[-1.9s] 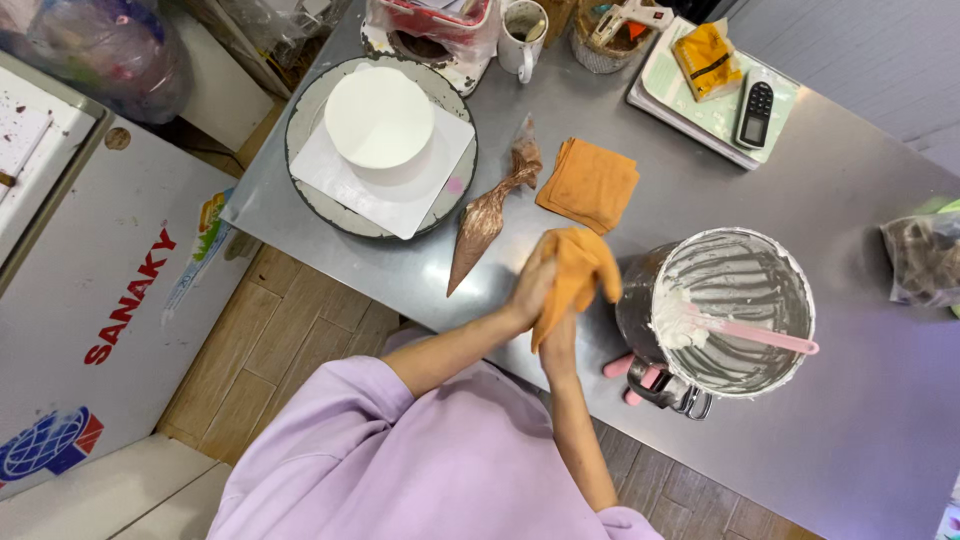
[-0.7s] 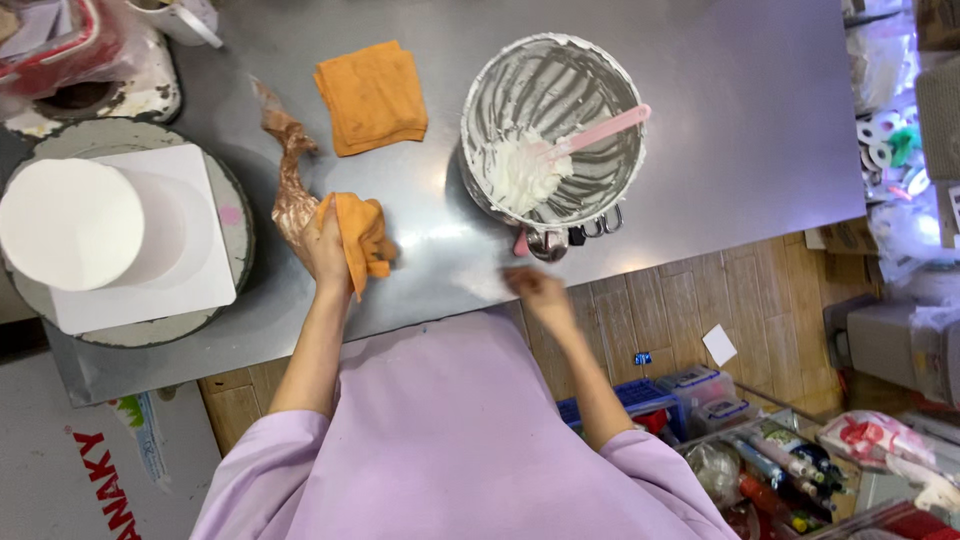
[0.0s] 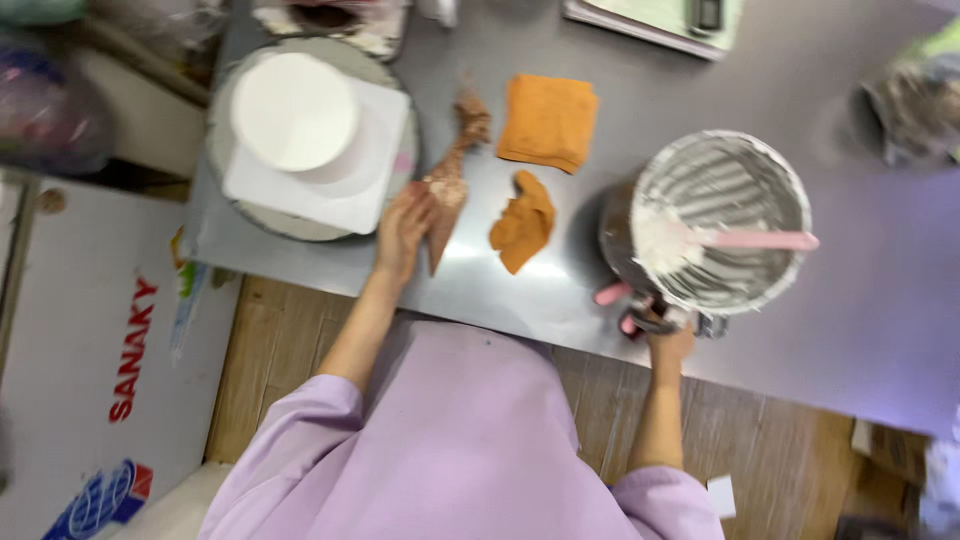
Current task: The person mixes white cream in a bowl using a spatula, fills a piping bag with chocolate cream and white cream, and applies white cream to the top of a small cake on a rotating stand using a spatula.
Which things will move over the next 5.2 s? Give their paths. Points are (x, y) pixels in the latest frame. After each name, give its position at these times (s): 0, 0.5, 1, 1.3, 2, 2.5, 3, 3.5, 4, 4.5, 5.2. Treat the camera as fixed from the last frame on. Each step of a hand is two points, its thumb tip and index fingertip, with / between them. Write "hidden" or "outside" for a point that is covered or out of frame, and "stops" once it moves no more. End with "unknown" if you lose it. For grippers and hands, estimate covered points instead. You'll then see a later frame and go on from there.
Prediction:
small dark-handled offset spatula: hidden (654, 383) (434, 278) (376, 224) (347, 236) (327, 219) (324, 225) (331, 229) (332, 226) (317, 231) (326, 226)
left hand: (409, 199)/(415, 183) (383, 229)/(406, 218) (295, 235)/(306, 231) (274, 212)/(285, 208) (232, 192)/(245, 191) (219, 178)/(234, 184) (217, 176)/(232, 184) (217, 176)/(232, 183) (218, 177)/(236, 179) stops
right hand: (644, 305)/(657, 308) (650, 378)/(634, 380) (437, 293)/(442, 278) (380, 247)/(388, 231) (350, 257)/(358, 242) (333, 238)/(340, 224) (331, 243)/(336, 230) (336, 246)/(342, 233) (338, 244)/(343, 229) (326, 248)/(331, 231) (333, 243)/(337, 225)

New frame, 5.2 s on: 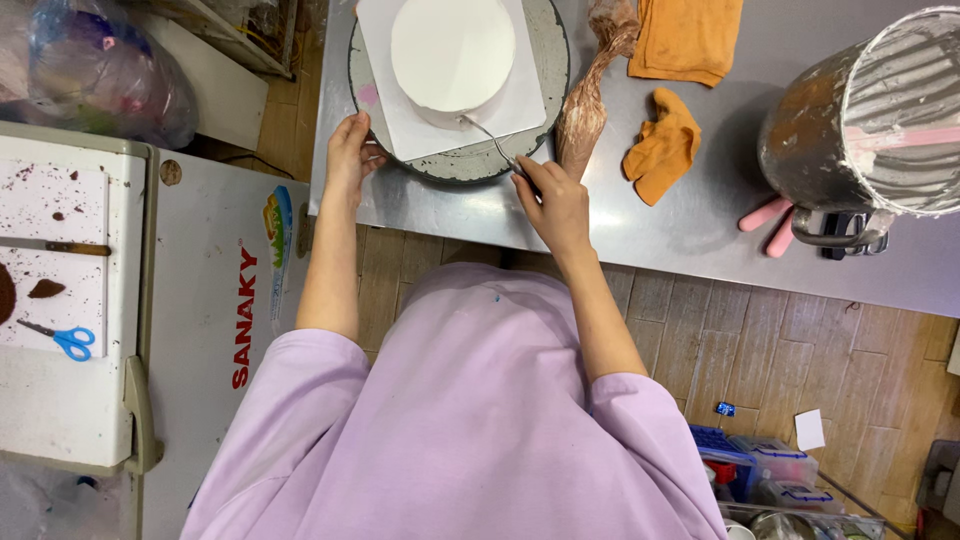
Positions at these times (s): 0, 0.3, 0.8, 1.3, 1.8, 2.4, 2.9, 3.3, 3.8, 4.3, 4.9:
small dark-handled offset spatula: (509, 159) (532, 166) (518, 130) (522, 129) (540, 145) (487, 106) (489, 85) (492, 73) (670, 141) (647, 160) (514, 51)
left hand: (364, 113)/(373, 116) (364, 114)/(374, 118) (368, 114)/(376, 116) (371, 117)/(381, 121) (372, 112)/(382, 118) (385, 138)/(393, 142) (382, 138)/(393, 143) (392, 145)/(400, 154) (424, 191)/(434, 181) (435, 165)/(427, 157) (437, 168)/(425, 161)
right hand: (516, 177)/(521, 157) (535, 194)/(545, 173) (535, 141)/(537, 127) (542, 142)/(546, 127) (555, 159)/(560, 142) (520, 122)/(501, 100) (511, 105)/(498, 83) (515, 91)/(505, 71) (658, 169)/(664, 171) (639, 181)/(651, 164) (528, 92)/(526, 63)

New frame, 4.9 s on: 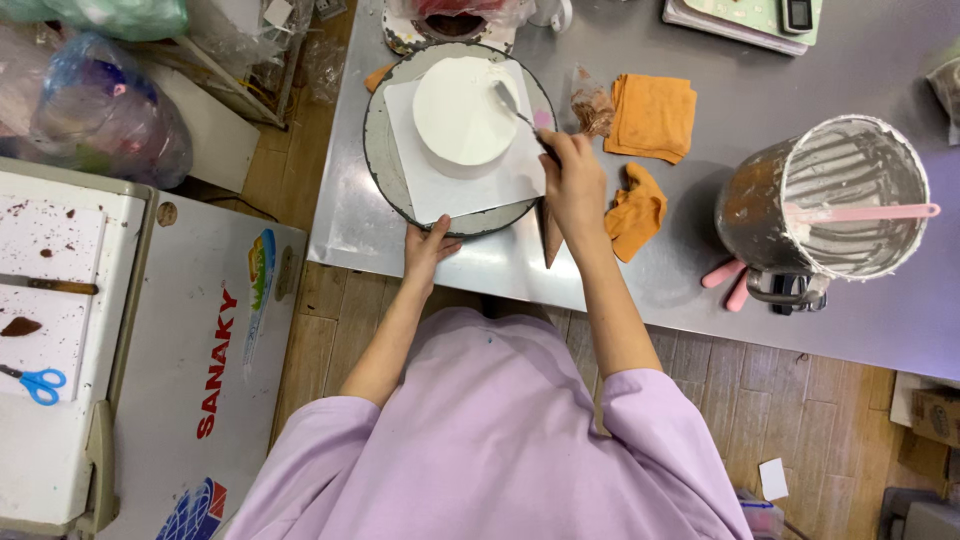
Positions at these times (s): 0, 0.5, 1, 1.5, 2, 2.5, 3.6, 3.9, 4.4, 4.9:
crumpled orange cloth: (636, 212) (636, 212) (636, 212) (662, 222) (657, 237) stops
small dark-handled offset spatula: (530, 123) (684, 231) (700, 286) stops
round gray cake turntable: (459, 141) (467, 129) (485, 159) stops
white frosted cake on square board: (465, 114) (476, 100) (497, 135) stops
pink rubber spatula: (861, 213) (861, 213) (861, 213) (882, 225) (822, 248) (878, 244) (578, 124) (767, 142) (856, 349) (893, 380)
steel mixing bowl: (833, 201) (833, 201) (833, 201) (833, 201) (864, 228) (871, 238) (860, 234) stops
chocolate cream piping bag: (552, 218) (552, 218) (596, 178) (617, 191) stops
left hand: (446, 216)/(433, 207) (415, 219)/(421, 209) (558, 229)/(547, 187) (678, 256)/(675, 220) (792, 326)/(781, 239) (781, 316)/(772, 239) (499, 302)/(499, 286) (497, 296)/(502, 284) (557, 314)/(563, 304) (668, 356)/(675, 346)
right hand: (540, 158)/(540, 133) (666, 251)/(675, 252) (707, 310)/(704, 291) (887, 239)/(890, 233) (834, 248)/(836, 250) (913, 243)/(898, 238) (614, 172)/(629, 174) (764, 202)/(792, 179) (864, 401)/(865, 373) (932, 415)/(918, 415)

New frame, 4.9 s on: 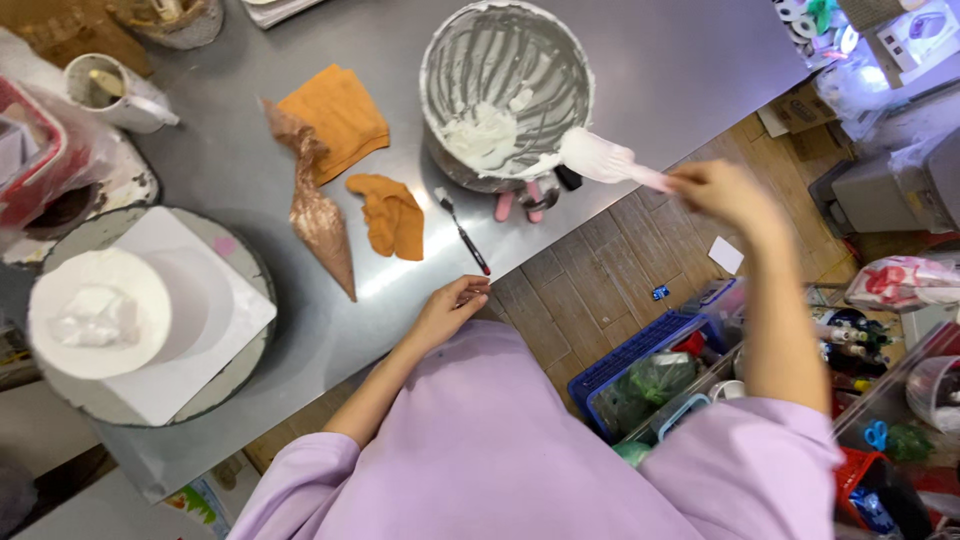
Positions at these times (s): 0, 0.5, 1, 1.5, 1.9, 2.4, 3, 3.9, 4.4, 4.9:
round gray cake turntable: (153, 316) (153, 316) (153, 316) (153, 316) (153, 316) (153, 316) (153, 316) (153, 316) (153, 316) (218, 293)
white frosted cake on square board: (103, 315) (103, 315) (103, 315) (103, 315) (103, 315) (103, 315) (103, 315) (103, 315) (103, 315) (178, 290)
pink rubber spatula: (634, 172) (573, 121) (526, 114) outside (233, 214) (571, 41) (583, 65) stops
steel mixing bowl: (506, 94) (506, 94) (506, 94) (506, 94) (506, 94) (506, 94) (506, 94) (502, 73) (551, 51) (551, 51)
long pink-handled palette knife: (534, 204) (534, 204) (534, 204) (534, 204) (534, 204) (534, 204) (534, 204) (644, 225) (583, 144) (242, 291)
left hand: (482, 296)/(485, 281) (537, 262)/(534, 233) (483, 258)/(474, 238) (480, 259)/(469, 240) (460, 268)/(445, 253) (463, 277)/(455, 265) (496, 270)/(491, 257) (527, 215)/(479, 171) (480, 250)/(473, 225) (259, 373)/(251, 363)
right hand: (668, 180)/(667, 184) (594, 106)/(602, 109) (536, 114)/(542, 116) outside (301, 222)/(294, 216) (614, 49)/(619, 20) (587, 158)/(589, 141) (634, 281)/(654, 261) (588, 207)/(558, 207) (323, 279)/(283, 268)

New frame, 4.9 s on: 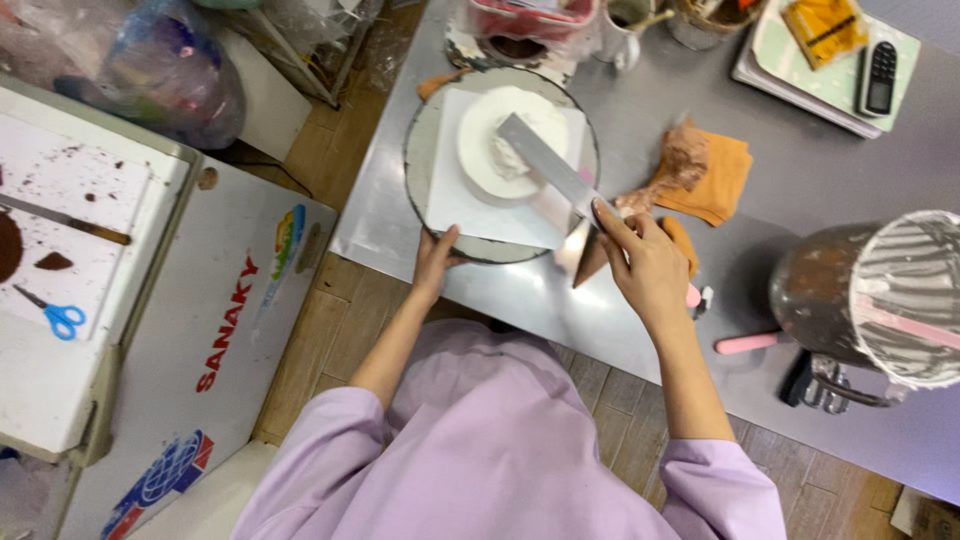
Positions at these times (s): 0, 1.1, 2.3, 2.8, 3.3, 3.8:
round gray cake turntable: (502, 165) (478, 148) (477, 147) (477, 146) (460, 140) (467, 166)
white frosted cake on square board: (510, 144) (484, 122) (484, 124) (484, 123) (466, 118) (474, 143)
long pink-handled palette knife: (585, 197) (547, 174) (541, 183) (609, 184) (763, 399) (564, 342)
left hand: (454, 232)/(445, 218) (437, 207)/(435, 199) (432, 205)/(430, 196) (429, 202)/(427, 191) (417, 200)/(408, 185) (427, 240)/(408, 232)
right hand: (604, 238)/(598, 207) (571, 218)/(559, 186) (555, 224)/(549, 197) (619, 230)/(622, 198) (709, 431)/(742, 411) (560, 353)/(565, 333)

